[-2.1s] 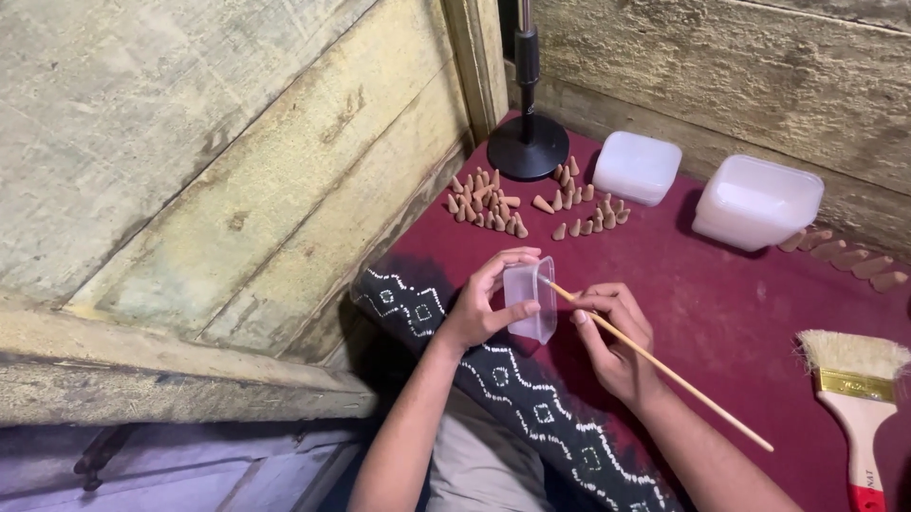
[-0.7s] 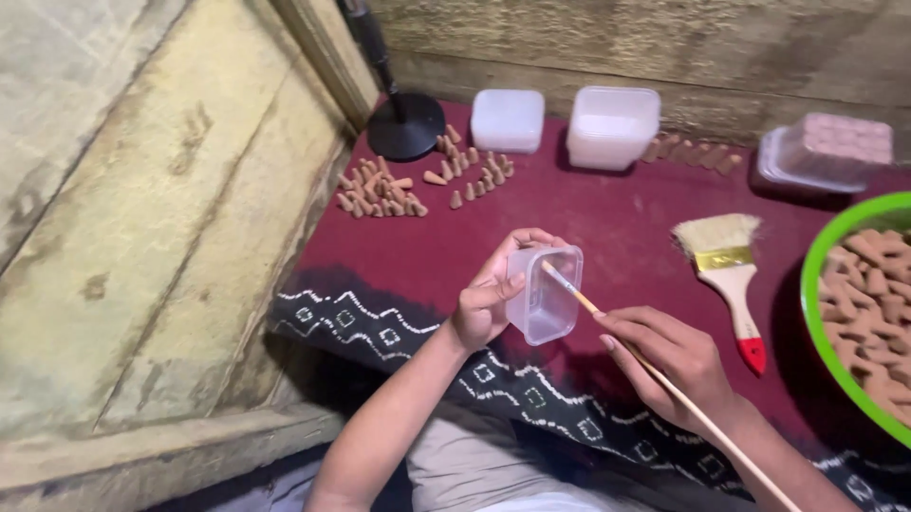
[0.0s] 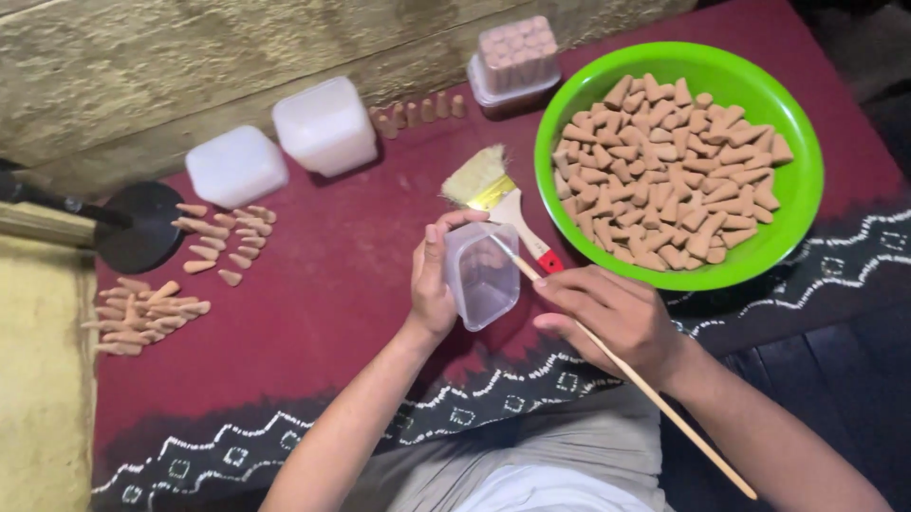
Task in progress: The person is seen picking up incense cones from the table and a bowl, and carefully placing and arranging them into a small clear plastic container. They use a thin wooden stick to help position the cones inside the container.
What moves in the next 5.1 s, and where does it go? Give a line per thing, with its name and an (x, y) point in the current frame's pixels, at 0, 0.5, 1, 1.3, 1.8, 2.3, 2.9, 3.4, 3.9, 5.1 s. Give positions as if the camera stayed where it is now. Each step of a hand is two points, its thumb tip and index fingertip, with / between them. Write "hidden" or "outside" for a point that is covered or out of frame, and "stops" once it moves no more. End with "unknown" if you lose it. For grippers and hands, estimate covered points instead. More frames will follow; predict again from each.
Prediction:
small clear plastic container: (483, 274) (467, 274) (438, 256) (422, 250) (409, 238) (350, 224) (308, 221) (274, 255) (273, 260) (252, 262)
thin long wooden paintbrush: (622, 366) (621, 363) (577, 352) (539, 324) (504, 299) (465, 248) (391, 222) (393, 231) (356, 261) (379, 262)
left hand: (426, 227)/(486, 216) (415, 223)/(478, 219) (375, 210)/(443, 196) (353, 207)/(424, 186) (341, 197)/(407, 174) (269, 192)/(332, 157) (219, 199)/(279, 153) (209, 235)/(259, 211) (207, 242)/(256, 224) (177, 249)/(235, 222)
right hand: (534, 310)/(538, 298) (520, 303)/(531, 315) (481, 289)/(490, 299) (446, 262)/(452, 274) (409, 256)/(415, 272) (335, 226)/(372, 266) (267, 203)/(306, 239) (289, 224)/(304, 238) (264, 263)/(285, 264) (265, 254)/(305, 263)

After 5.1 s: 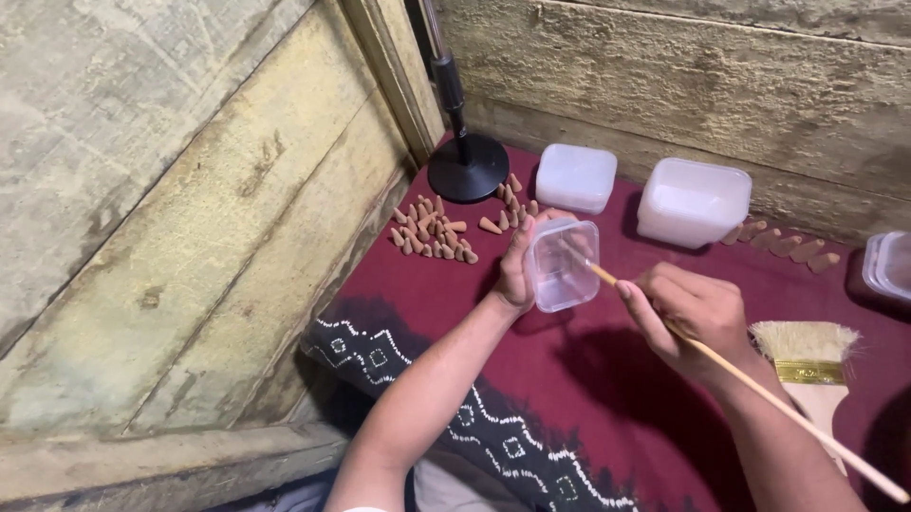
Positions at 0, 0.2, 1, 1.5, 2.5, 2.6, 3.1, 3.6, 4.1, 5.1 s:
thin long wooden paintbrush: (737, 373) (715, 370) (710, 364) (722, 362) (721, 373) (708, 365) (729, 363) (716, 332) (713, 369) (735, 372)
left hand: (526, 218)/(572, 226) (522, 216)/(572, 221) (526, 220)/(574, 228) (532, 218)/(581, 229) (548, 224)/(595, 239) (544, 220)/(592, 228) (549, 224)/(598, 231) (552, 227)/(597, 235) (540, 222)/(578, 222) (523, 212)/(570, 221)
right hand: (624, 283)/(647, 313) (614, 289)/(628, 312) (602, 296)/(609, 289) (601, 300)/(637, 323) (608, 286)/(618, 297) (602, 293)/(620, 320) (605, 294)/(625, 326) (603, 291)/(622, 323) (618, 282)/(641, 321) (628, 275)/(627, 304)

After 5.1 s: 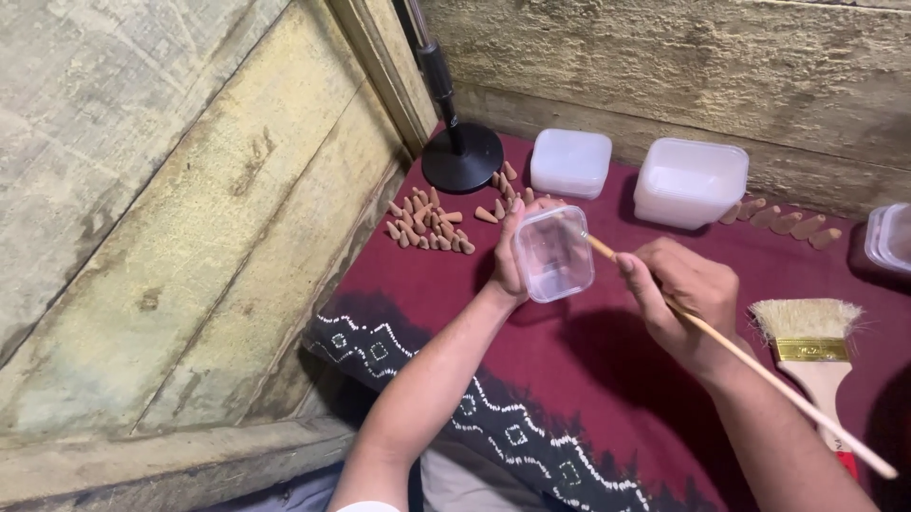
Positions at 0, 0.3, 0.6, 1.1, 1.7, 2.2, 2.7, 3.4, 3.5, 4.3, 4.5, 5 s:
small clear plastic container: (552, 253) (557, 258) (560, 261) (565, 258) (559, 249) (538, 238) (496, 256) (312, 287) (315, 286) (328, 272) (320, 274) (320, 281)
thin long wooden paintbrush: (733, 350) (671, 348) (697, 347) (735, 338) (685, 343) (685, 333) (627, 332) (428, 341) (428, 329) (436, 292) (451, 276) (471, 282)
left hand: (518, 198)/(566, 205) (525, 204)/(565, 212) (530, 204)/(580, 215) (536, 210)/(581, 214) (534, 221)/(563, 208) (543, 253)/(536, 197) (512, 304)/(493, 223) (266, 322)/(314, 263) (268, 313)/(318, 259) (306, 288)/(326, 244) (285, 292)/(322, 246) (263, 279)/(333, 245)
right hand: (624, 256)/(623, 286) (579, 273)/(576, 290) (587, 274)/(593, 302) (603, 270)/(631, 318) (605, 262)/(620, 299) (590, 272)/(590, 265) (572, 304)/(548, 279) (351, 320)/(365, 323) (350, 309)/(366, 314) (346, 280)/(372, 295) (349, 266)/(360, 294) (370, 257)/(378, 289)

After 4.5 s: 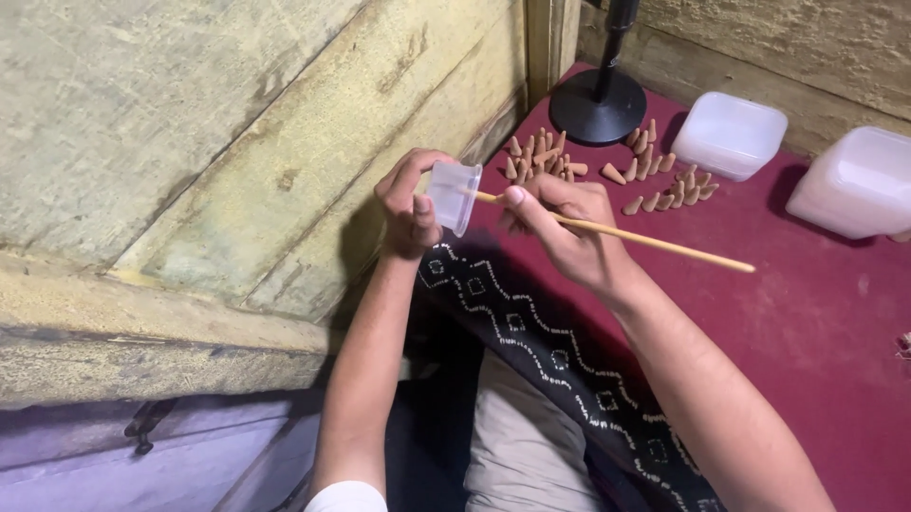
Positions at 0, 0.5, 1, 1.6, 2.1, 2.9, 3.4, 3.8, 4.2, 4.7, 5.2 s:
small clear plastic container: (453, 196) (460, 202) (476, 204) (515, 219) (630, 314) (657, 330) (653, 342) (660, 346) (656, 334) (635, 307) (656, 313)
thin long wooden paintbrush: (596, 228) (620, 238) (635, 258) (707, 285) (789, 328) (778, 337) stops
left hand: (422, 205)/(454, 168) (413, 186)/(474, 168) (430, 180)/(490, 172) (488, 193)/(533, 189) (591, 323)/(615, 272) (659, 345)/(655, 286) (656, 330)/(668, 298) (658, 343)/(672, 299) (649, 350)/(654, 286) (626, 345)/(600, 267) (625, 334)/(641, 295)
right hand: (508, 191)/(506, 224) (537, 186)/(530, 223) (547, 207)/(551, 249) (620, 241)/(641, 286) (782, 332)/(806, 349) (680, 369)/(659, 328) (676, 367)/(646, 341) (670, 371)/(642, 356) (668, 380)/(647, 353) (654, 368)/(630, 345) (657, 386)/(625, 346)

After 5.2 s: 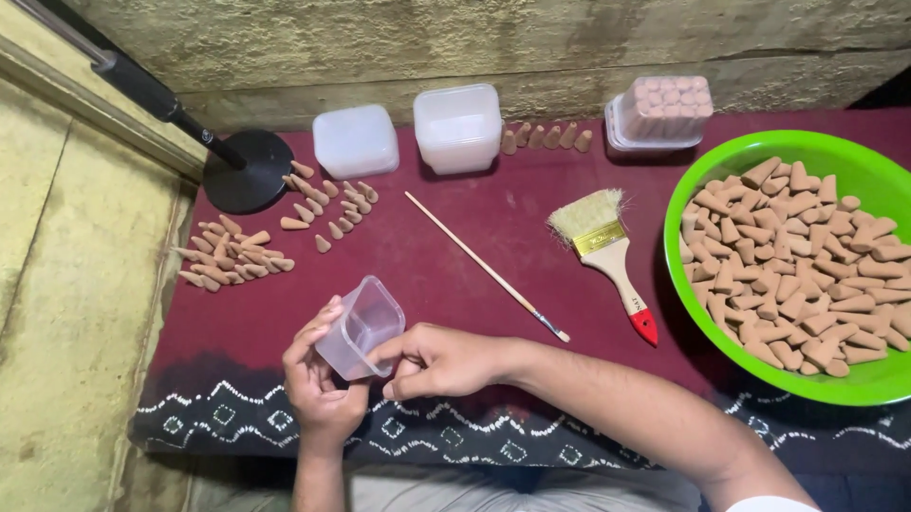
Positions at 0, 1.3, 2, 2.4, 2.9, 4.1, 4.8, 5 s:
small clear plastic container: (362, 329) (368, 373) (343, 363) (337, 367) (346, 360) (353, 344) (362, 349) (375, 348)
left hand: (358, 361)/(325, 330) (344, 363)/(367, 319) (282, 357)/(320, 299) (263, 366)/(305, 302) (285, 363)/(324, 303) (339, 403)/(327, 302) (372, 404)/(336, 315) (395, 392)/(351, 316)
right hand: (386, 397)/(346, 380) (421, 330)/(383, 334) (406, 379)/(363, 365) (388, 404)/(350, 381) (394, 422)/(353, 404) (392, 391)/(366, 352) (411, 400)/(366, 377) (421, 382)/(371, 375)

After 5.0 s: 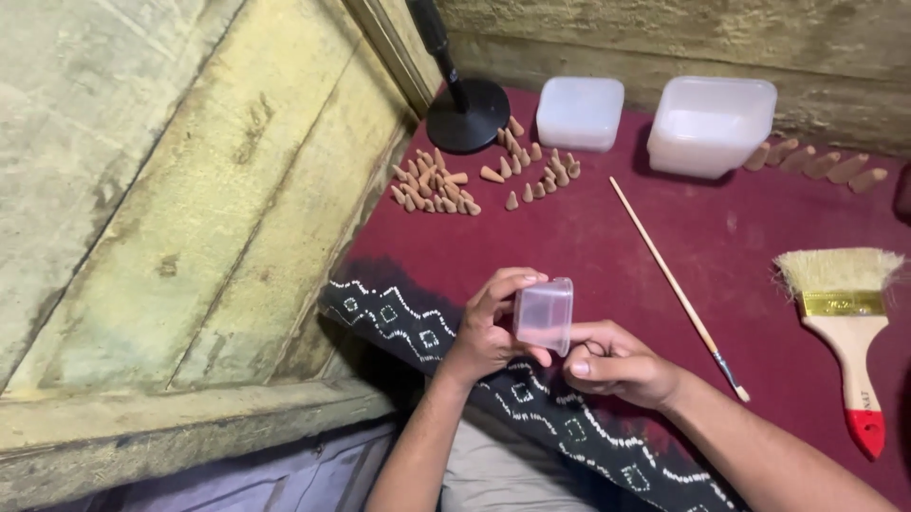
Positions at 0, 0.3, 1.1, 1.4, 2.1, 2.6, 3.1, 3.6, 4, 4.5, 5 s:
small clear plastic container: (544, 316) (545, 308) (536, 327) (529, 324) (530, 326) (536, 332) (536, 334) (529, 324) (524, 311) (511, 297) (544, 300)
left hand: (548, 364)/(533, 278) (553, 352)/(533, 279) (531, 328)/(543, 270) (517, 323)/(531, 262) (500, 322)/(532, 269) (514, 307)/(551, 284) (514, 304)/(552, 285) (496, 306)/(535, 270) (494, 307)/(523, 259) (478, 300)/(500, 249) (520, 326)/(514, 261)
right hand: (575, 366)/(525, 338) (581, 352)/(533, 334) (573, 337)/(568, 320) (564, 355)/(541, 320) (547, 385)/(521, 357) (543, 389)/(545, 315) (534, 399)/(527, 348) (538, 361)/(548, 302) (533, 366)/(527, 352) (543, 354)/(532, 343) (542, 342)/(580, 260)

